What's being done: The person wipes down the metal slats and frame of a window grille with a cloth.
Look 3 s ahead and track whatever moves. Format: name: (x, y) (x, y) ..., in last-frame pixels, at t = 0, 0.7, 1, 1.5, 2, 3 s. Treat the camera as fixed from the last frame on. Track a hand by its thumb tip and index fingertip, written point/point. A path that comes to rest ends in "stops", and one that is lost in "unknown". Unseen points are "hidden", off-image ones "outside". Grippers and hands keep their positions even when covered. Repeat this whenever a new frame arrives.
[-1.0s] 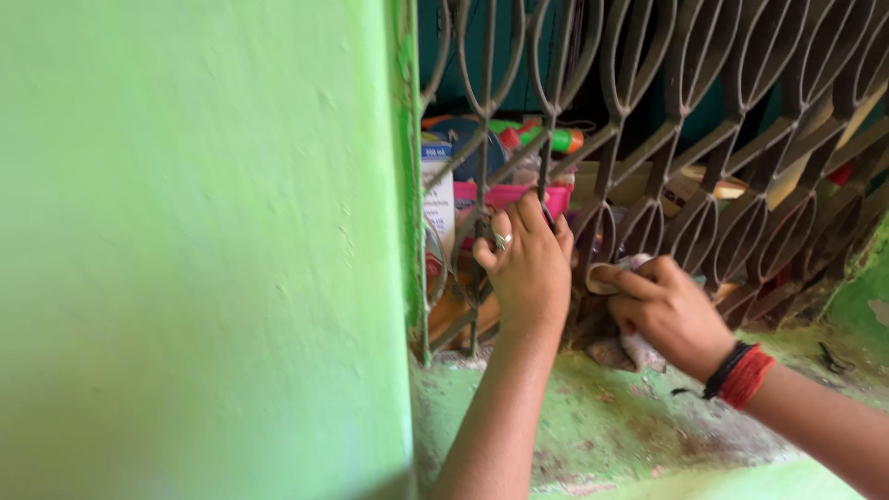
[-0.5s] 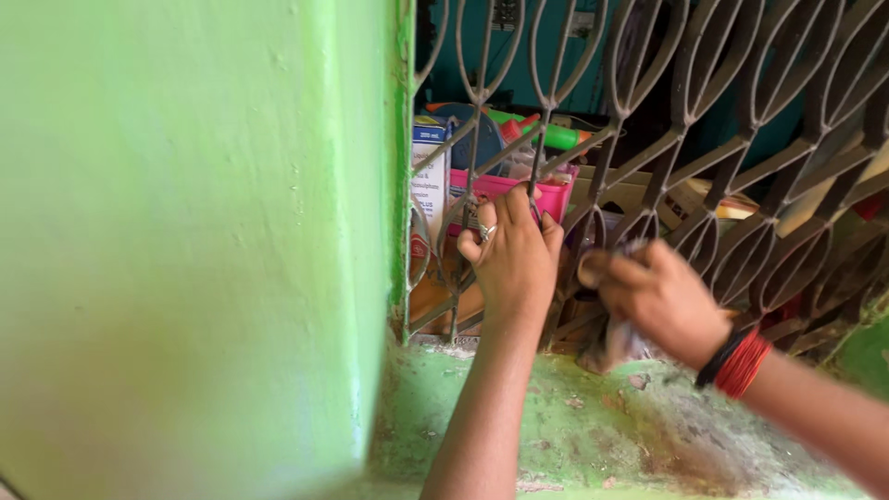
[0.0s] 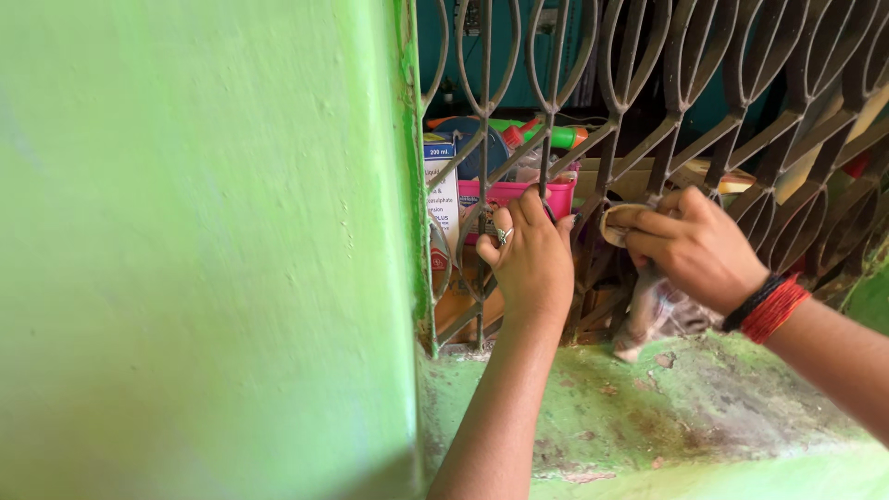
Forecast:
white striped cleaning cloth: (650, 289) (638, 288) (644, 289) (671, 305) (639, 291) (628, 295)
right hand: (643, 255)/(637, 249) (633, 274)/(630, 276) (622, 300)/(618, 262) (631, 326)/(604, 326) (625, 264)/(585, 247) (610, 276)/(596, 269)

